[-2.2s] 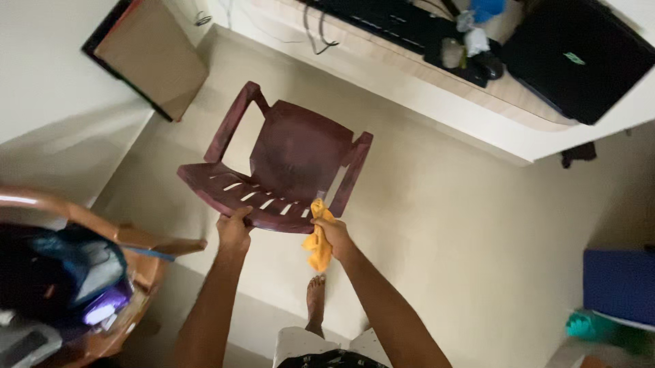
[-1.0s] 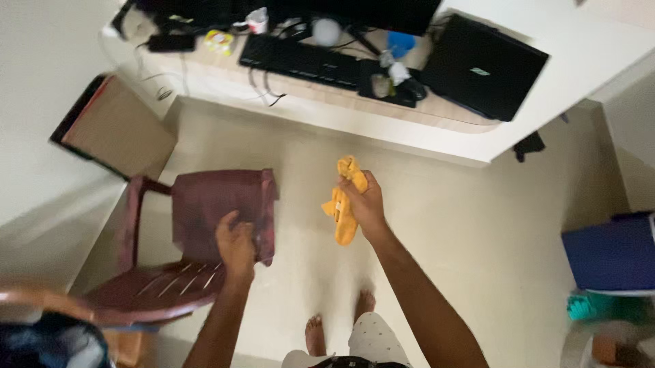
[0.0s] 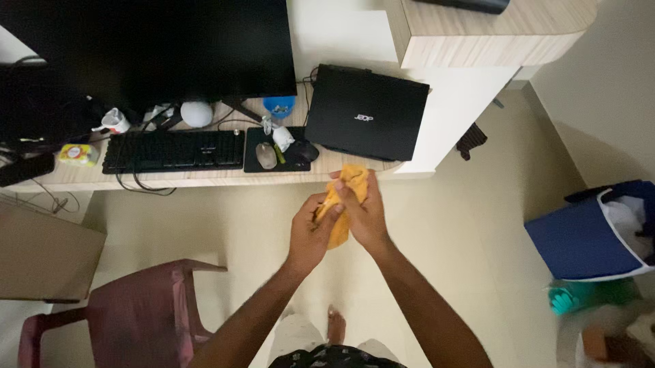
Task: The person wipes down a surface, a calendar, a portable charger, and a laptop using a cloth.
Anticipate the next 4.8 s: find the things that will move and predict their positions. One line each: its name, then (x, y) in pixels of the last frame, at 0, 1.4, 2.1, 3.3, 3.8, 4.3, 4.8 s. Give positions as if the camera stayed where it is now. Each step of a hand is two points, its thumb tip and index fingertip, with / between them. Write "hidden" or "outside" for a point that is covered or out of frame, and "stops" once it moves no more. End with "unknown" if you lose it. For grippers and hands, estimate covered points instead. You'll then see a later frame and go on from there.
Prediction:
yellow-orange cloth: (343, 202) (379, 132) (368, 150) (387, 155) (399, 160) (400, 166) (401, 160)
left hand: (338, 209)/(338, 199) (379, 76)/(371, 79) (381, 73)/(373, 75) (347, 63)/(336, 48) (317, 96)/(313, 91) (317, 101)/(315, 106) (315, 95)/(315, 96)
right hand: (339, 184)/(339, 175) (382, 106)/(386, 110) (366, 126)/(382, 121) (389, 134)/(401, 133) (399, 140)/(404, 142) (398, 147)/(405, 148) (404, 142)/(410, 141)

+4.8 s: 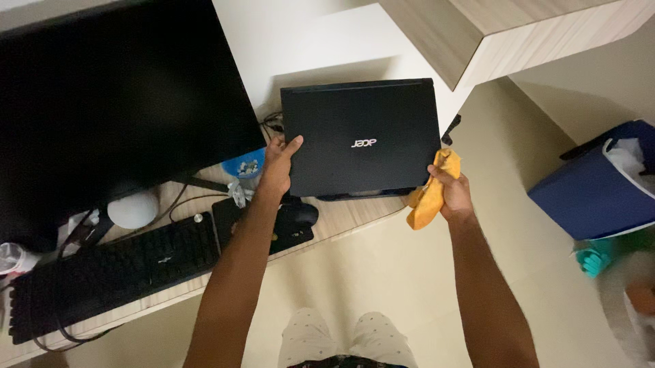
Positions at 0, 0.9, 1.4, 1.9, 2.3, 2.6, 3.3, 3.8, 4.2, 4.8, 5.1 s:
yellow-orange cloth: (432, 190) (527, 282) (587, 359) outside outside outside (516, 265) (444, 263) (621, 270) outside outside
black Acer laptop: (361, 139) (398, 209) (426, 252) (369, 305) (347, 284) (345, 291) (358, 300) (345, 300) (416, 297) outside outside
left hand: (301, 137)/(297, 135) (285, 226)/(302, 218) (279, 300)/(310, 299) (317, 324)/(350, 324) (316, 359)/(353, 362) (309, 359)/(347, 362) (281, 311)/(325, 307) (262, 260)/(314, 260) (213, 235)/(270, 240) (385, 139)/(381, 108) (439, 37)/(412, 57)
right hand: (431, 168)/(435, 162) (539, 232)/(527, 220) (613, 286)/(596, 285) (576, 320)/(548, 305) outside outside (509, 301)/(529, 241) (418, 273)/(524, 149) (605, 249)/(557, 228) outside outside

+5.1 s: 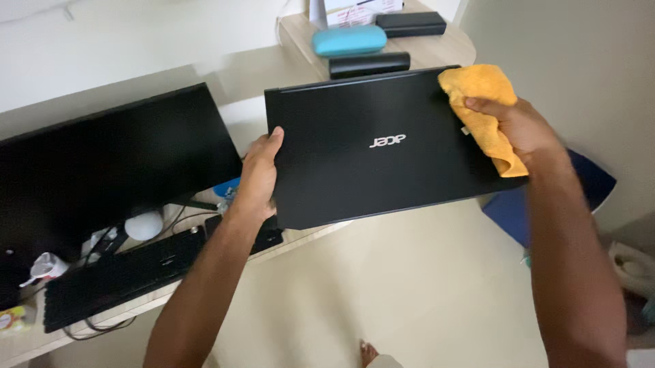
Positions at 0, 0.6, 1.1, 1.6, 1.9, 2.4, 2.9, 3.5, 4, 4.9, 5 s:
yellow-orange cloth: (483, 114) (464, 79) (315, 114) (437, 80) (386, 72) (389, 70) (352, 100) (518, 113) (506, 129) (520, 136) (520, 135)
black Acer laptop: (385, 145) (373, 125) (380, 122) (370, 125) (372, 128) (370, 124) (373, 120) (360, 119) (368, 115) (393, 113) (393, 113)
black cylindrical glasses case: (369, 64) (369, 64) (369, 64) (369, 64) (369, 64) (369, 64) (369, 64) (369, 64) (369, 64) (357, 45) (354, 46)
left hand: (279, 131)/(285, 134) (294, 113)/(305, 117) (290, 118)/(303, 114) (294, 117)/(292, 120) (297, 117)/(303, 119) (298, 114)/(302, 119) (297, 113)/(304, 114) (298, 105)/(299, 112) (307, 111)/(299, 117) (353, 53)/(333, 35) (357, 61)/(334, 41)
right hand: (470, 101)/(478, 104) (450, 68)/(448, 63) (310, 134)/(306, 101) (432, 51)/(440, 55) (373, 53)/(377, 35) (382, 60)/(392, 45) (358, 124)/(359, 103) (490, 67)/(499, 67) (517, 94)/(489, 91) (529, 99)/(519, 94) (527, 99)/(520, 95)

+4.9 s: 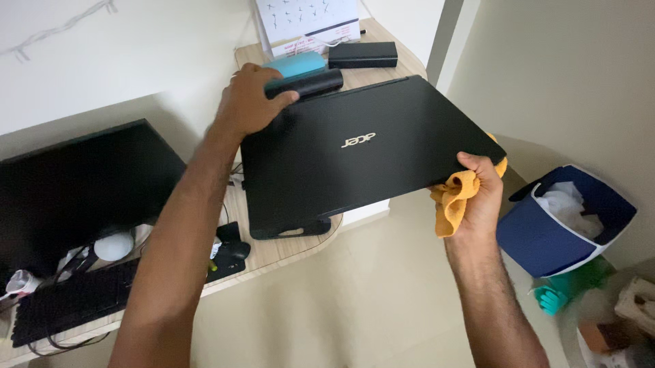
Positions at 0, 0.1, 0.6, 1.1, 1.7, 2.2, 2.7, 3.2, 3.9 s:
yellow-orange cloth: (456, 196) (456, 195) (455, 192) (439, 186) (428, 173) (418, 171) (434, 186) (328, 219) (127, 284)
black Acer laptop: (360, 148) (360, 148) (362, 147) (358, 135) (361, 126) (361, 117) (370, 111) stops
black cylindrical glasses case: (305, 84) (308, 83) (309, 82) (306, 49) (335, 107) (335, 105) (344, 101) stops
left hand: (291, 94)/(274, 75) (302, 101)/(282, 79) (300, 99)/(281, 79) (294, 73)/(279, 53) (320, 130)/(305, 103) (320, 132)/(303, 93) (263, 133)/(245, 100) (191, 231)/(181, 197) (116, 305)/(113, 255)
right hand: (463, 157)/(459, 148) (461, 156)/(459, 149) (461, 153)/(457, 147) (447, 151)/(445, 146) (437, 139)/(439, 141) (437, 130)/(430, 126) (463, 167)/(447, 157) (328, 210)/(344, 187) (125, 270)/(131, 251)

